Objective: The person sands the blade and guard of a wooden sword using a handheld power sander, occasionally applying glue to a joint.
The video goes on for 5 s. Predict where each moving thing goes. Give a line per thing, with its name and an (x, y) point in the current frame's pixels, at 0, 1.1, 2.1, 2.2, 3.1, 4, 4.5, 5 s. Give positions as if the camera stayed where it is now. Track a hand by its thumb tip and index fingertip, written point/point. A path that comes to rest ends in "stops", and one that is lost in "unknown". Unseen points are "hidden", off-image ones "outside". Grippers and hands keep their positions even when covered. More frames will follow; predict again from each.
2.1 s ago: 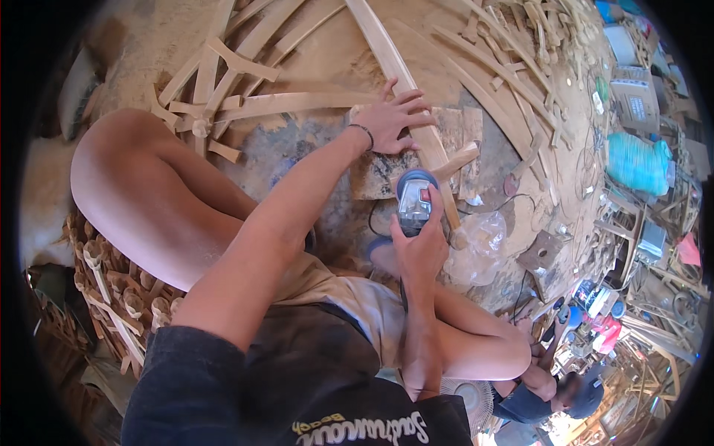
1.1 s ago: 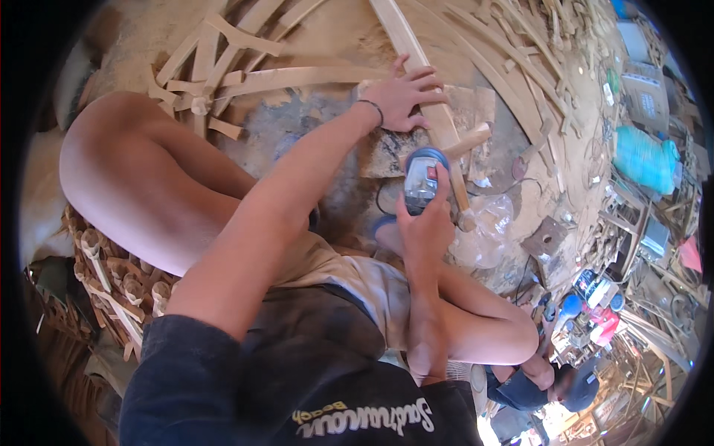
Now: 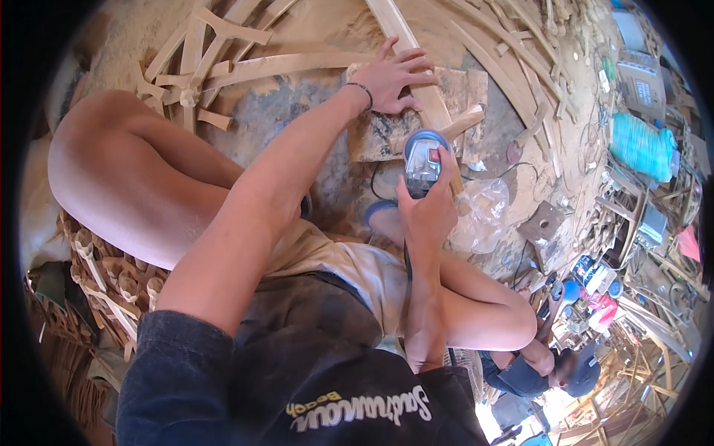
handheld power sander: (423, 173) (427, 175) (428, 168) (427, 168) (432, 168) (467, 182) (544, 275) (492, 222)
left hand: (419, 105)/(436, 82) (418, 102)/(435, 81) (417, 101)/(434, 80) (417, 101)/(434, 80) (415, 101)/(432, 81) (410, 110)/(432, 79) (417, 108)/(404, 90) (431, 98)/(439, 66)
right hand: (404, 178)/(446, 147) (410, 179)/(452, 149) (409, 175)/(450, 144) (409, 174)/(449, 143) (414, 175)/(454, 150) (445, 179)/(495, 164) (547, 254)/(584, 272) (479, 208)/(532, 202)

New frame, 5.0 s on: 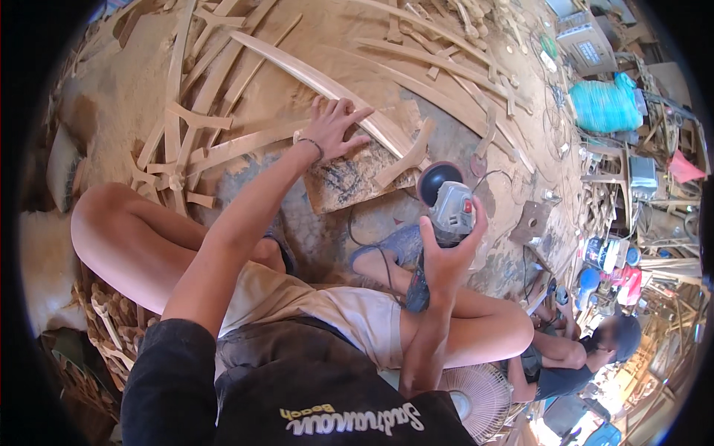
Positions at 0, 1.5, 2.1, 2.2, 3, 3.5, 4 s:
wooden sword: (351, 104) (337, 112) stops
handheld power sander: (444, 229) (368, 215) (368, 215) (367, 214) (374, 211) (374, 210) (381, 207)
left hand: (370, 140)/(370, 110) (356, 149)/(364, 123) stops
right hand: (427, 220)/(478, 197) (357, 229)/(380, 191) (357, 229)/(379, 191) (358, 229)/(381, 192) (362, 225)/(389, 187) (361, 225)/(387, 188) (369, 219)/(397, 185)

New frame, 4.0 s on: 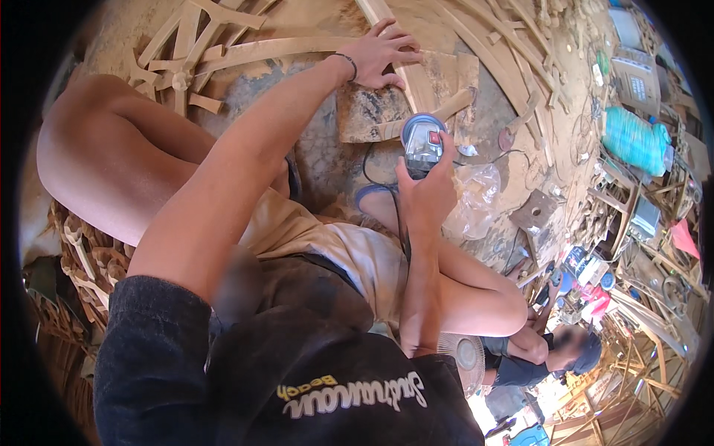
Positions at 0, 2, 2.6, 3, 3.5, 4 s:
wooden sword: (396, 39) (399, 42) (397, 40) (403, 42) (396, 44) (403, 64)
handheld power sander: (422, 154) (426, 151) (428, 155) (425, 160) (470, 191) (508, 221)
left hand: (405, 84)/(421, 58) (404, 83)/(421, 59) (401, 81)/(420, 57) (400, 88)/(422, 61) (398, 73)/(394, 40) (357, 121)/(374, 105)
right hand: (404, 162)/(445, 136) (409, 160)/(448, 134) (408, 164)/(448, 139) (406, 170)/(444, 143) (458, 175)/(503, 173) (507, 204)/(537, 216)

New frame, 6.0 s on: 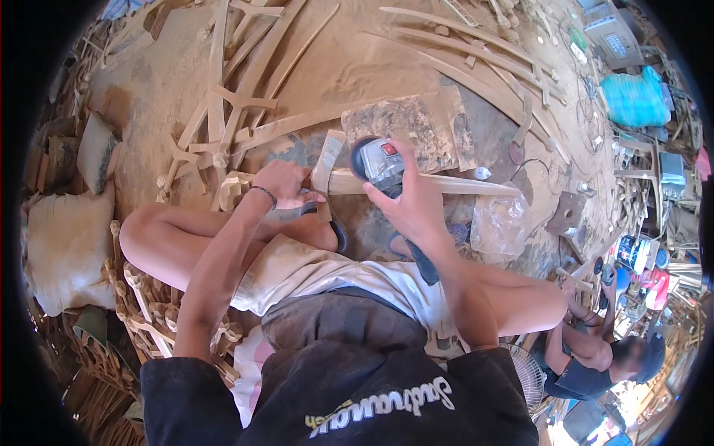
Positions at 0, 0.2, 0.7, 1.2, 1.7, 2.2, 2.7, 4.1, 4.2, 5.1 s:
wooden sword: (385, 182) (379, 174) (378, 159) (379, 158) (378, 160) (380, 162) (355, 152) (359, 148) (357, 147) (333, 145)
handheld power sander: (395, 190) (395, 188) (369, 185) (363, 186) (394, 184) (465, 176) (449, 168) (507, 180) (507, 180) (487, 189)
left hand: (322, 201)/(307, 179) (317, 198)/(303, 178) (327, 196)/(297, 186) (327, 199)/(299, 188) (326, 199)/(304, 183) (323, 200)/(305, 178) (294, 182)/(272, 170) (277, 181)/(266, 169) (267, 177)/(261, 166) (224, 177)/(221, 171)
right hand: (373, 187)/(399, 142) (374, 187)/(405, 139) (350, 188)/(369, 143) (345, 190)/(361, 146) (375, 188)/(393, 147) (445, 167)/(468, 137) (429, 159)/(456, 127) (493, 161)/(517, 146) (492, 161)/(516, 145) (471, 169)/(494, 150)

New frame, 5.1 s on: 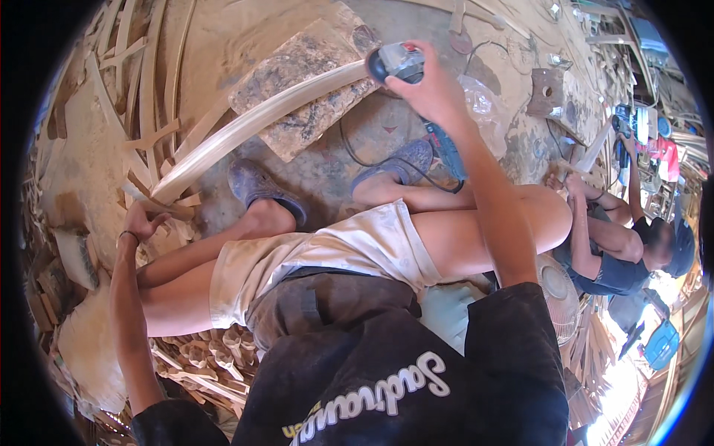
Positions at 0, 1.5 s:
handheld power sander: (422, 95) (448, 95)
left hand: (168, 216)/(164, 211) (150, 239)/(144, 225)
right hand: (390, 81)/(413, 47) (420, 67)/(444, 45)

